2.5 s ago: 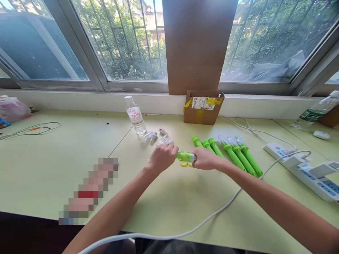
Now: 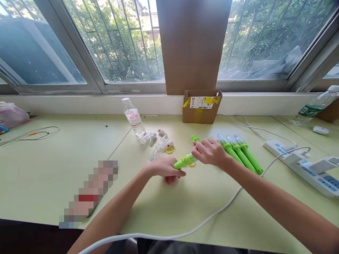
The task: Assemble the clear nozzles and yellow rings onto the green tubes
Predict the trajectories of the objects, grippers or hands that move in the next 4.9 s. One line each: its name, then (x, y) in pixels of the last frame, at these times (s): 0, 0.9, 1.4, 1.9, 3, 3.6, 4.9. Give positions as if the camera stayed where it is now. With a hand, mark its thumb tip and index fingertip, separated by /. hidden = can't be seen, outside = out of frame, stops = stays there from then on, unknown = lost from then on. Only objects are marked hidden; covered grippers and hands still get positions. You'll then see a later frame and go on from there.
green tube with clear nozzle: (184, 162) (192, 161) (190, 164) (191, 164) (227, 145) (223, 151) (227, 157)
left hand: (185, 175)/(176, 178) (181, 162)/(179, 164) (187, 176)/(183, 174) (182, 168)/(182, 171) (198, 176)/(195, 172) (196, 174)/(193, 174) (187, 160)/(185, 164)
right hand: (196, 145)/(198, 152) (211, 156)/(209, 159) (204, 148)/(205, 155) (209, 156)/(205, 159) (223, 148)/(223, 141) (223, 153)/(222, 146) (216, 156)/(215, 152)

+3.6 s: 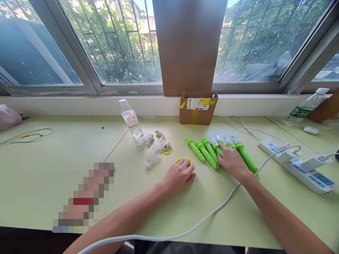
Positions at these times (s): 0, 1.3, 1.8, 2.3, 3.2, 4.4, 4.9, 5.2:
green tube: (211, 151) (211, 151) (209, 151) (209, 142) (186, 161) (187, 163) (181, 175) (175, 181)
yellow ring: (180, 160) hidden hidden hidden (172, 150) (176, 147) (180, 150) (184, 156)
left hand: (193, 174)/(190, 174) (184, 160)/(182, 164) (183, 159)/(182, 163) (179, 158)/(181, 161) (174, 148)/(175, 151) (185, 154)/(181, 145) (185, 157)/(184, 150) (188, 164)/(192, 157)
right hand: (219, 153)/(218, 146) (212, 156)/(211, 152) (211, 157)/(212, 155) (210, 149)/(208, 141) (192, 167)/(187, 166) (189, 173)/(187, 163) (188, 172)/(185, 166) (191, 168)/(189, 160)

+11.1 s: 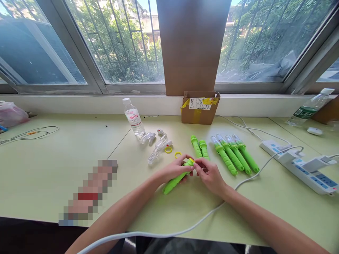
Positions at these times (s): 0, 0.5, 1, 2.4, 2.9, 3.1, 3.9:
green tube: (177, 179) (177, 180) (177, 179) (178, 178) (185, 168) (185, 167) (187, 169)
left hand: (196, 168)/(196, 162) (196, 168)/(196, 162) (196, 168)/(196, 162) (197, 175)/(195, 163) (191, 172)/(192, 159) stops

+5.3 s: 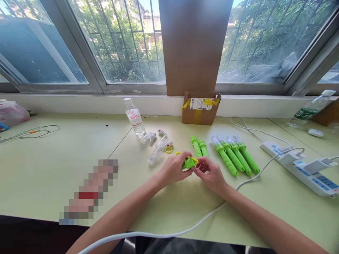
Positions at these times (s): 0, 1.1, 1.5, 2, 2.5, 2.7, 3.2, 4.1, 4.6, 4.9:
right hand: (193, 168)/(195, 163) (196, 167)/(201, 172) (195, 168)/(198, 169) (195, 167)/(198, 169) (195, 168)/(199, 170) (195, 168)/(198, 170) (194, 169)/(196, 167) stops

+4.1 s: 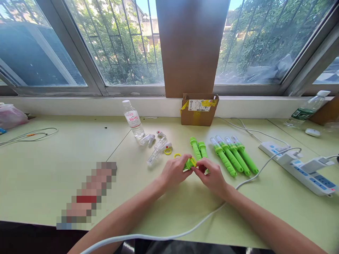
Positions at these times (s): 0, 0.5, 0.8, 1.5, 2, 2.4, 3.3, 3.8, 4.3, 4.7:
right hand: (195, 168)/(196, 169) (195, 168)/(194, 165) (195, 170)/(194, 168) (194, 166)/(194, 163) (194, 166)/(194, 159) (195, 167)/(192, 160) (194, 170)/(191, 157) stops

